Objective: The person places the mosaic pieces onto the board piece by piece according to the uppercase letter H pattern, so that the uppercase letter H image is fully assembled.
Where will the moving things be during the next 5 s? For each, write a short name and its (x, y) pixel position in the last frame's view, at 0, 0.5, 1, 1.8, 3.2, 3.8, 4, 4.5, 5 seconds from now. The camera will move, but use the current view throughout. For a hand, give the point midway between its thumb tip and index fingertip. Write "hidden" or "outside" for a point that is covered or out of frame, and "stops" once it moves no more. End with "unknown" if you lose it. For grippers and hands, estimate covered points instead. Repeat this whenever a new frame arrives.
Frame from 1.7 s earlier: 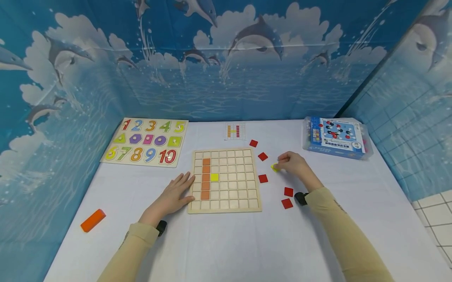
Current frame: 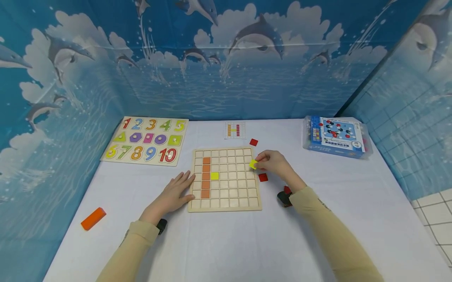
yellow square tile: (253, 164) (230, 168) (224, 175) stops
red square tile: (263, 177) (263, 177) (263, 177) (263, 177) (263, 177) (263, 177) (263, 177) (262, 173) (238, 158)
right hand: (263, 163) (239, 167) (231, 173) (233, 171) (271, 171) (269, 177) (269, 178) (269, 172) (246, 158)

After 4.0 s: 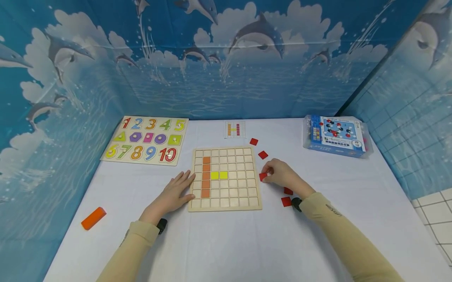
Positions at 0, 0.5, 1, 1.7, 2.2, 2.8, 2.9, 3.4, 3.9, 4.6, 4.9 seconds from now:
red square tile: (263, 176) (262, 173) (238, 158) (232, 159) stops
right hand: (270, 177) (270, 171) (246, 157) (239, 158) (239, 159) (263, 166) (270, 169) (288, 181) (292, 185) (293, 191) (294, 191)

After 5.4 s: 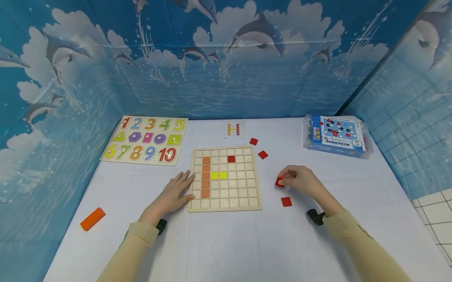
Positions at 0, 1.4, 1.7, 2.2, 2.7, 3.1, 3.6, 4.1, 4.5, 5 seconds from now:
red square tile: (280, 183) (232, 167) stops
red square tile: (286, 201) (286, 201) (286, 201) (286, 201) (286, 201) (286, 202) (286, 202) (286, 201) (287, 201) (263, 185)
right hand: (285, 180) (239, 165) (239, 166) (251, 167) (281, 187) (288, 195) (290, 202) (291, 204) (292, 204) (270, 185)

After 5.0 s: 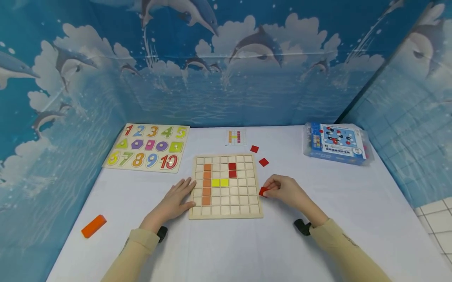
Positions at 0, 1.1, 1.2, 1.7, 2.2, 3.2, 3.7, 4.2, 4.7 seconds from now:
red square tile: (263, 191) (233, 182) stops
right hand: (271, 191) (240, 181) (240, 182) (241, 180) (268, 159) (271, 159) (270, 161) (271, 164) (265, 165)

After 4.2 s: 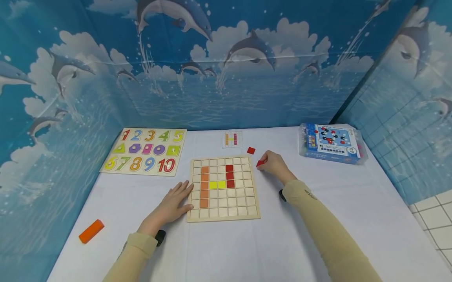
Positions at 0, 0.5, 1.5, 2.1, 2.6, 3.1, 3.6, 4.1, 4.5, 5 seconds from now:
red square tile: (261, 163) (254, 166) (231, 191) stops
right hand: (267, 165) (262, 166) (237, 191) (238, 192) (246, 174) (261, 147) (261, 145) (258, 147) (259, 150) (261, 150)

